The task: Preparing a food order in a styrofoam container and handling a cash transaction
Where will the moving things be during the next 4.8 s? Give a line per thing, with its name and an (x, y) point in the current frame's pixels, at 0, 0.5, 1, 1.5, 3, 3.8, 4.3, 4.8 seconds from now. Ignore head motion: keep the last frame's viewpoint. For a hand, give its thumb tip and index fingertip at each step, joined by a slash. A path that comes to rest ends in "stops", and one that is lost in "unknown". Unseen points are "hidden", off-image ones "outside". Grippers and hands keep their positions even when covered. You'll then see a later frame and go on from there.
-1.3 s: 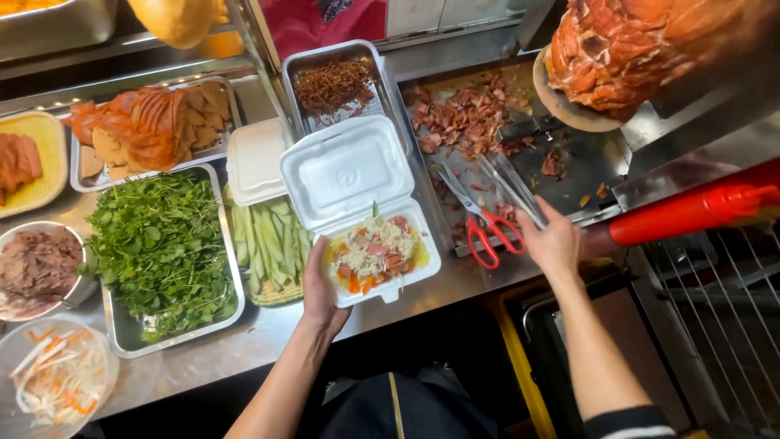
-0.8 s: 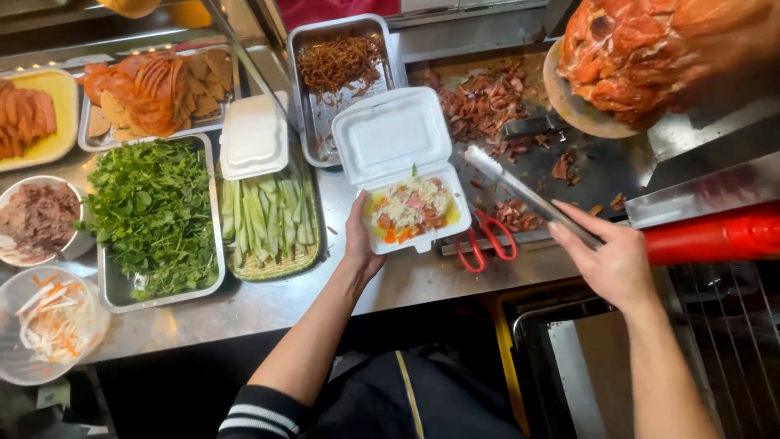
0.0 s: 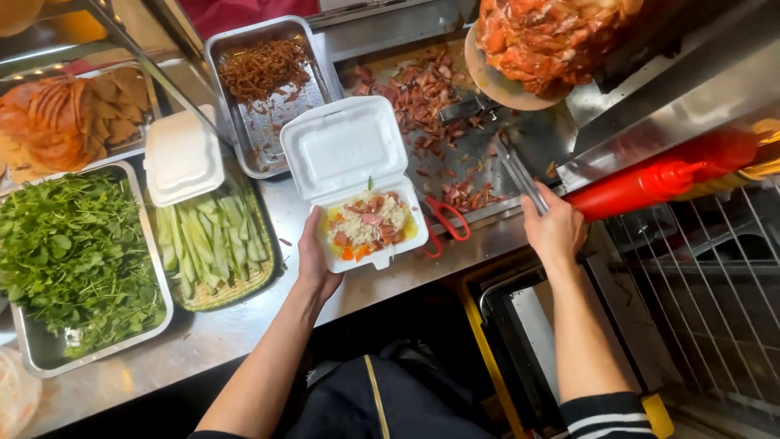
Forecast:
white styrofoam clamshell container with food: (355, 185) (346, 172) (182, 232) outside outside outside outside outside
metal tongs: (522, 174) (430, 235) (375, 201) (290, 242) stops
left hand: (319, 207)/(347, 206) (309, 201)/(337, 192) (136, 284)/(182, 248) outside outside outside outside outside
right hand: (526, 198)/(536, 183) (465, 263)/(462, 232) (392, 246)/(400, 215) (267, 281)/(264, 260) outside outside outside outside

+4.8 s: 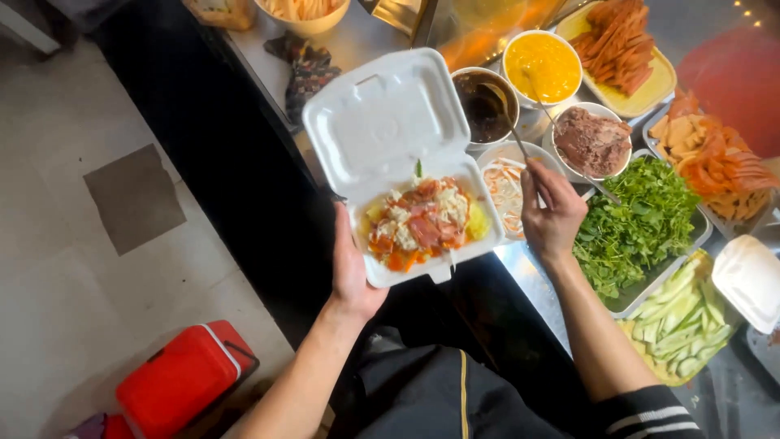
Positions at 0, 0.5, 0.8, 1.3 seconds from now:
white styrofoam clamshell container with food: (403, 171) (598, 306) outside outside
left hand: (340, 199)/(387, 183) (547, 241)/(580, 289) (704, 347)/(717, 394) outside
right hand: (524, 173)/(527, 161) (632, 290)/(611, 264) outside/(746, 420) outside

